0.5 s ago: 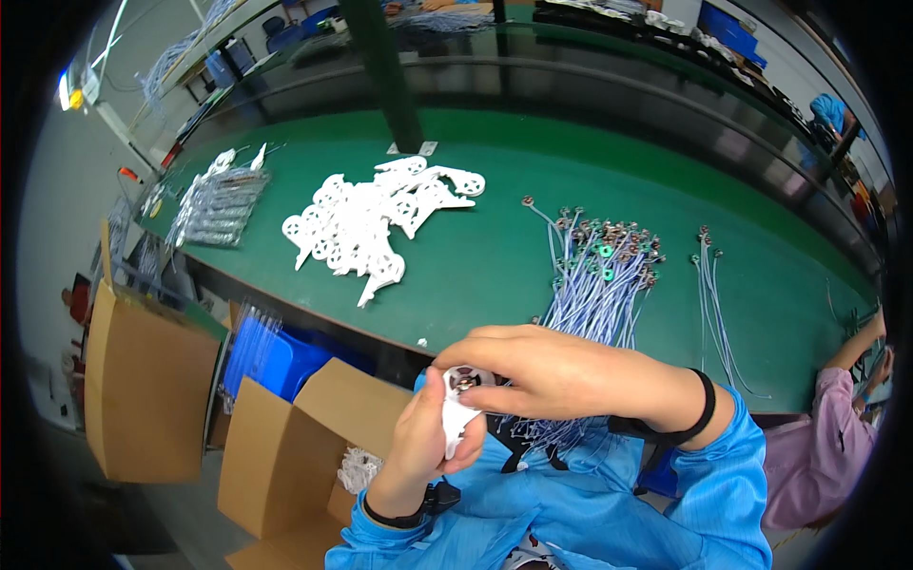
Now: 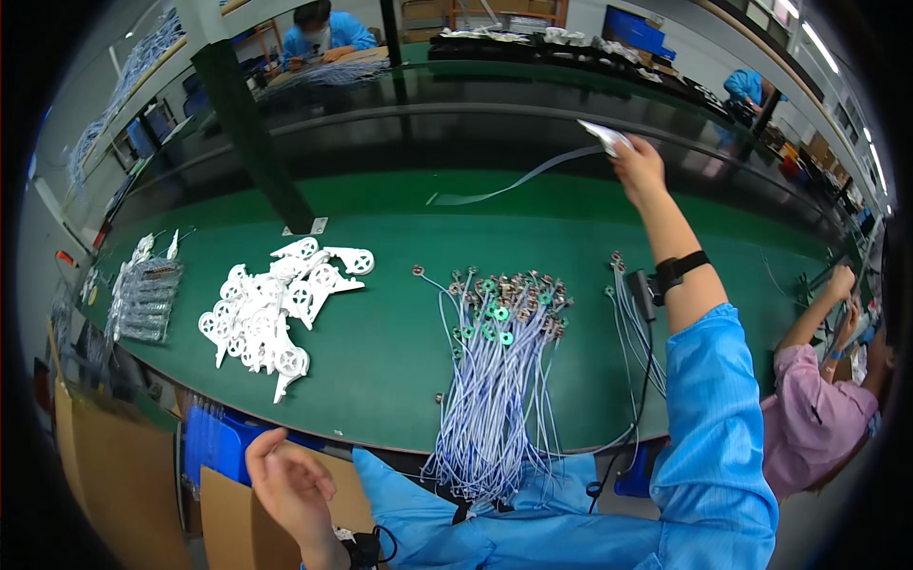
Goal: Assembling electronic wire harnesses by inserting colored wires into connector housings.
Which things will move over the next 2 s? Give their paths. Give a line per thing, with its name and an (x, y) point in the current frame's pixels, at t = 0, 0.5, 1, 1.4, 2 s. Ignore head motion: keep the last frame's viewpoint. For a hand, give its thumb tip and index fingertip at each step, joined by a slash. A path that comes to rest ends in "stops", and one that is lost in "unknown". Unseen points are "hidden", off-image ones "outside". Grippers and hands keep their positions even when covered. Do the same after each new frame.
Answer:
white plastic housing with wire: (605, 137) (652, 203) (692, 222) (692, 222) hidden
white plastic housing: hidden hidden (367, 306) (379, 323) (409, 377)
blue-white wire with round metal end: (625, 342) (625, 342) (644, 386) (703, 376) (717, 250)
left hand: (265, 452)/(277, 428) (339, 296)/(338, 269) (381, 341)/(381, 325) (384, 346)/(366, 313) (391, 398)/(397, 372)
right hand: (615, 142)/(617, 136) (667, 201)/(670, 200) (612, 329)/(617, 314) (732, 231)/(712, 198) unknown

